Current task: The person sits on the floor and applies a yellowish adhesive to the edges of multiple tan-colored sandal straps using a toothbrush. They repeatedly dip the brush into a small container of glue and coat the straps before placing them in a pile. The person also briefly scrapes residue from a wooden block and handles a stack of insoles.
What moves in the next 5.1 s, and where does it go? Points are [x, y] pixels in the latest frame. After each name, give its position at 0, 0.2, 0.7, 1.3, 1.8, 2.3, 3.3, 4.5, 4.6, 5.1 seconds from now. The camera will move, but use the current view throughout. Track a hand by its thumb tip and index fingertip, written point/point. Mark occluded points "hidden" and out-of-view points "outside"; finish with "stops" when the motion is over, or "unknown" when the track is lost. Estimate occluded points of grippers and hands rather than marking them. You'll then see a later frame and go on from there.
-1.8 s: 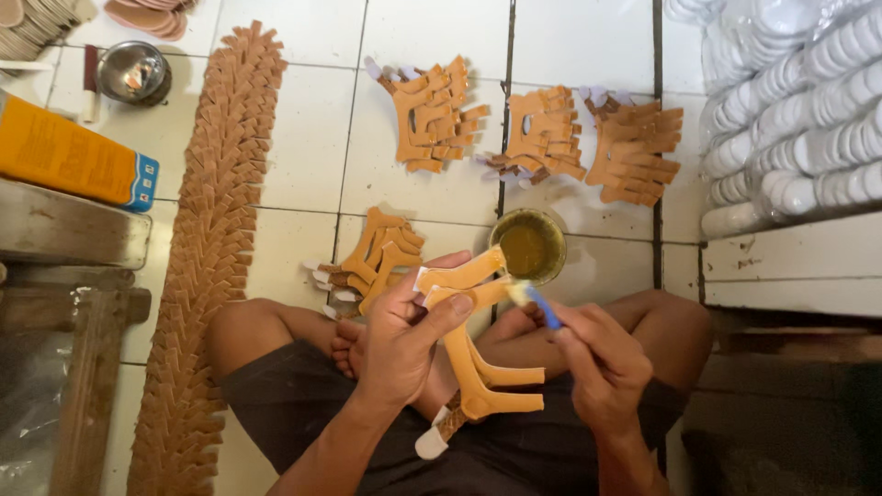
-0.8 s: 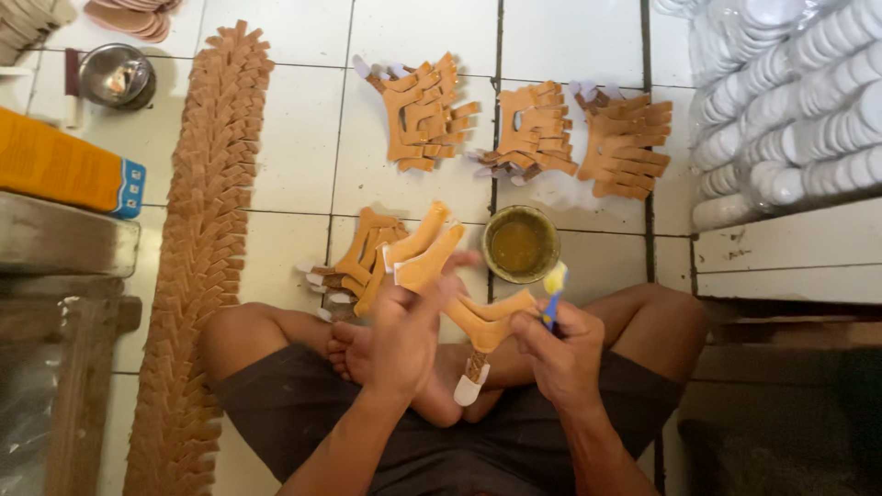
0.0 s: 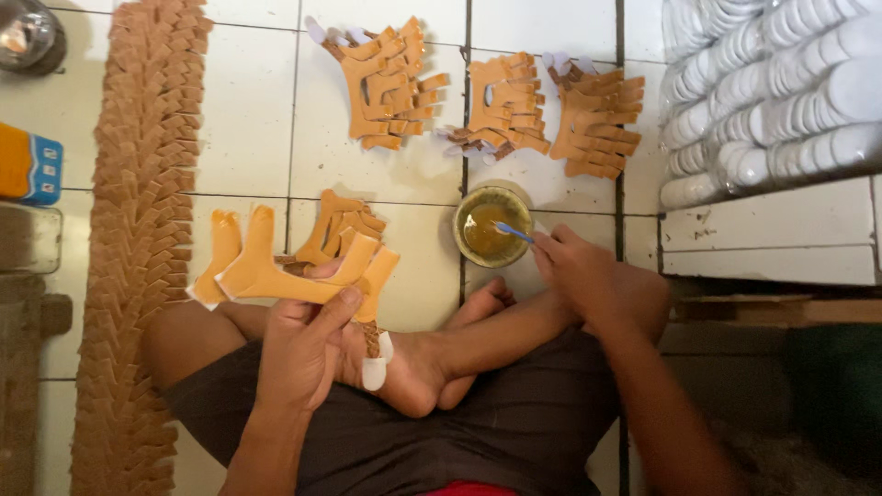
blue toothbrush: [518, 234] [627, 228] [499, 284] [555, 255] [495, 290] [523, 299] [555, 242] [527, 243] stops
pair of tan sandal straps: [296, 282] [309, 272] [381, 283] [359, 283] [371, 287] [375, 286] [281, 200] [285, 98] [286, 98] [296, 96]
left hand: [350, 293]/[349, 260] [377, 293]/[378, 262] [436, 318]/[443, 279] [416, 310]/[420, 267] [430, 306]/[434, 265] [432, 306]/[436, 267] [300, 216]/[291, 195] [296, 102]/[266, 105] [290, 98]/[266, 103] [295, 96]/[275, 100]
right hand: [541, 250]/[541, 241] [646, 252]/[644, 237] [525, 303]/[517, 279] [561, 280]/[556, 259] [520, 310]/[514, 290] [540, 316]/[532, 292] [563, 257]/[557, 244] [536, 262]/[533, 254] stops

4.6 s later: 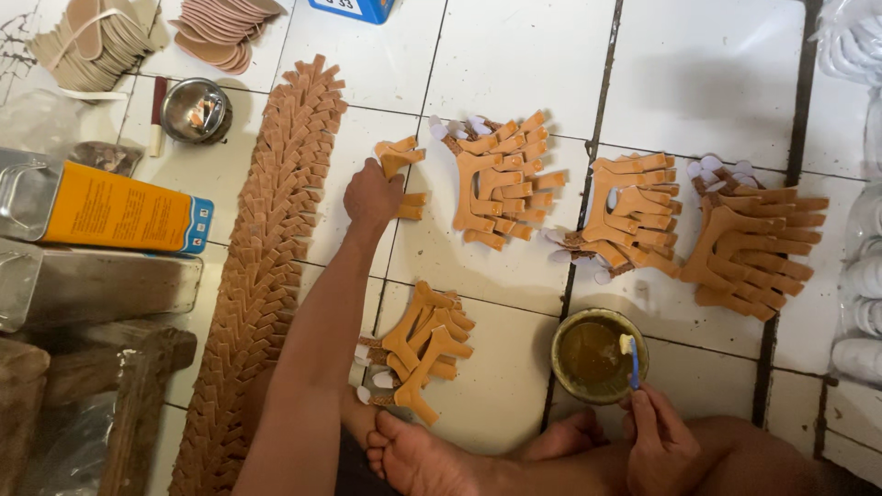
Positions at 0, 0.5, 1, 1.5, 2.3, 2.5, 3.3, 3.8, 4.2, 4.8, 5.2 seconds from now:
blue toothbrush: [634, 366] [633, 366] [638, 361] [637, 363] [624, 354] [624, 357] [590, 427] [599, 434] [658, 442] [597, 402] [599, 409]
pair of tan sandal straps: hidden hidden [428, 347] [439, 341] [438, 337] [442, 342] [492, 394] [487, 418] [508, 417] [484, 406] [484, 404]
left hand: [404, 174]/[381, 177] [408, 173]/[389, 175] [419, 293]/[407, 287] [450, 341]/[428, 329] [427, 333]/[421, 317] [439, 360]/[425, 337] [497, 400]/[502, 387] [449, 400]/[486, 402] [430, 362]/[468, 363] [411, 366]/[478, 348] [456, 379]/[472, 365]
right hand: [642, 395]/[638, 383] [641, 395]/[638, 383] [645, 389]/[639, 374] [644, 393]/[640, 376] [633, 388]/[630, 369] [632, 388]/[629, 369] [550, 436]/[560, 415] [557, 451]/[558, 446] [601, 463]/[605, 479] [558, 437]/[559, 437] [559, 435]/[557, 436]

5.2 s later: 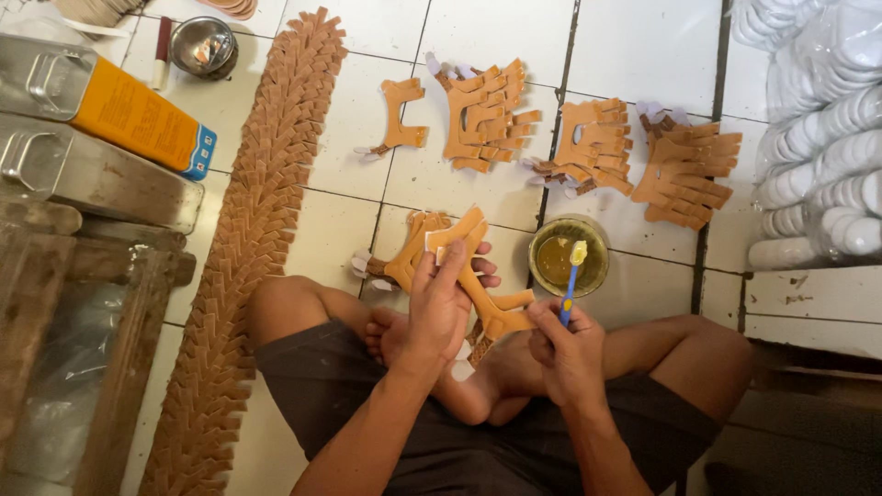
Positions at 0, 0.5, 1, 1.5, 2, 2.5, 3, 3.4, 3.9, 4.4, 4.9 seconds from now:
blue toothbrush: [571, 284] [569, 298] [572, 260] [594, 271] [624, 309] [563, 300] [623, 275] [559, 294] [559, 302] [599, 301] [661, 291]
pair of tan sandal straps: [475, 282] [479, 290] [442, 288] [419, 295] [500, 348] [490, 362] [485, 345] [495, 343] [497, 348] [487, 334] [476, 337]
left hand: [455, 245]/[468, 239] [450, 252]/[461, 247] [417, 262]/[426, 252] [404, 273]/[408, 252] [502, 312]/[511, 281] [494, 320]/[507, 287] [489, 305]/[499, 267] [496, 302]/[503, 262] [496, 303]/[505, 265] [494, 291]/[496, 251] [484, 291]/[486, 251]
right hand: [538, 309]/[536, 312] [532, 317]/[530, 310] [587, 280]/[580, 266] [620, 293]/[620, 283] [645, 347]/[646, 323] [588, 326]/[586, 301] [634, 306]/[633, 282] [583, 329]/[577, 307] [585, 334]/[583, 313] [600, 333]/[593, 300] [661, 318]/[660, 295]

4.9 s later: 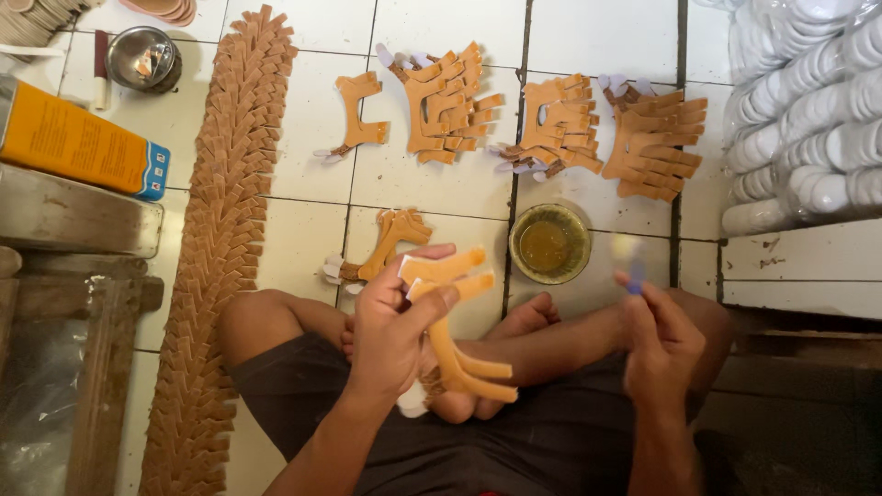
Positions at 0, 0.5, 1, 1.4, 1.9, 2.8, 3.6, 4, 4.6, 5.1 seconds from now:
blue toothbrush: [633, 270] [574, 301] [556, 246] [652, 263] [559, 288] [601, 272] [556, 309] [538, 311] [670, 277] [532, 316]
pair of tan sandal straps: [445, 339] [469, 301] [381, 278] [374, 274] [425, 281] [396, 285] [407, 290] [412, 290] [405, 278] [403, 278]
left hand: [449, 292]/[449, 250] [492, 325]/[498, 314] [413, 291]/[414, 270] [413, 291]/[409, 261] [471, 316]/[474, 279] [447, 308]/[451, 266] [463, 319]/[466, 272] [464, 317]/[467, 271] [458, 298]/[461, 264] [453, 286]/[452, 252]
right hand: [634, 298]/[633, 274] [530, 325]/[531, 312] [568, 254]/[568, 243] [667, 287]/[665, 275] [583, 319]/[580, 293] [618, 302]/[611, 282] [580, 327]/[568, 305] [566, 335]/[556, 312] [649, 304]/[633, 294] [507, 336]/[503, 337]

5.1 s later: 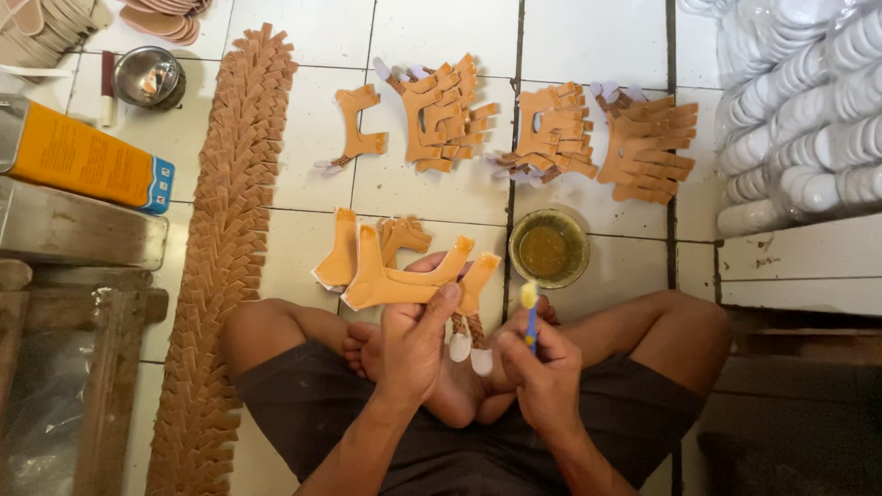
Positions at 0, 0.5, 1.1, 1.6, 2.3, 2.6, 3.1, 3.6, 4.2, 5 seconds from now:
blue toothbrush: [531, 320] [582, 275] [563, 278] [557, 283] [553, 283] [555, 280] [620, 225] [655, 228] [511, 294] [544, 279]
pair of tan sandal straps: [402, 284] [338, 231] [330, 166] [350, 143] stops
pair of tan sandal straps: [400, 237] [400, 237] [400, 237] [400, 237] [400, 237] [400, 237] [392, 230] [372, 245] [423, 277] [459, 290]
left hand: [452, 290]/[451, 258] [354, 243]/[350, 223] [335, 182]/[337, 181] [348, 158]/[346, 146] [351, 153]/[341, 149] [343, 142]/[324, 120] [399, 262]/[378, 250] [379, 248]/[366, 248] [431, 264]/[432, 259] [458, 290]/[461, 271]
right hand: [507, 340]/[503, 341] [565, 298]/[556, 297] [553, 302]/[542, 300] [546, 304]/[537, 304] [544, 304]/[533, 305] [545, 303]/[537, 299] [611, 242]/[613, 232] [634, 244]/[633, 232] [494, 308]/[499, 289] [515, 302]/[513, 310]

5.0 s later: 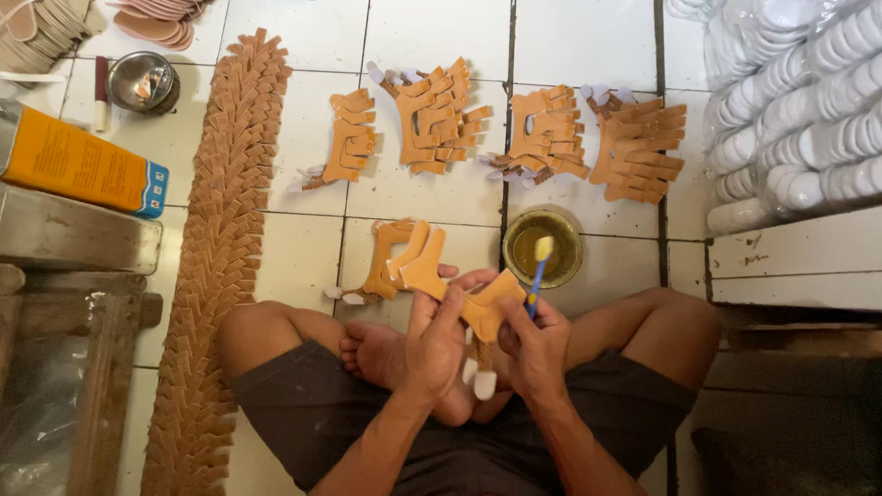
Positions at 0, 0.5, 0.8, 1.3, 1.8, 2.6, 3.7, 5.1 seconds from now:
blue toothbrush: [537, 278] [549, 280] [552, 256] [657, 262] [561, 288] [531, 265] [531, 290] [556, 312]
pair of tan sandal straps: [452, 287] [448, 298] [387, 306] [364, 298] [464, 357] [463, 378] [468, 355] [463, 307]
left hand: [452, 289]/[455, 271] [418, 283]/[428, 282] [364, 289]/[377, 289] [336, 275]/[349, 274] [464, 313]/[470, 294] [467, 331]/[481, 305] [461, 309]/[469, 268] [439, 267]/[434, 234]
right hand: [509, 302]/[508, 309] [537, 304]/[532, 291] [566, 265]/[567, 262] [669, 280]/[671, 279] [586, 321]/[587, 294] [571, 304]/[567, 278] [564, 318]/[561, 291] [530, 335]/[526, 310]

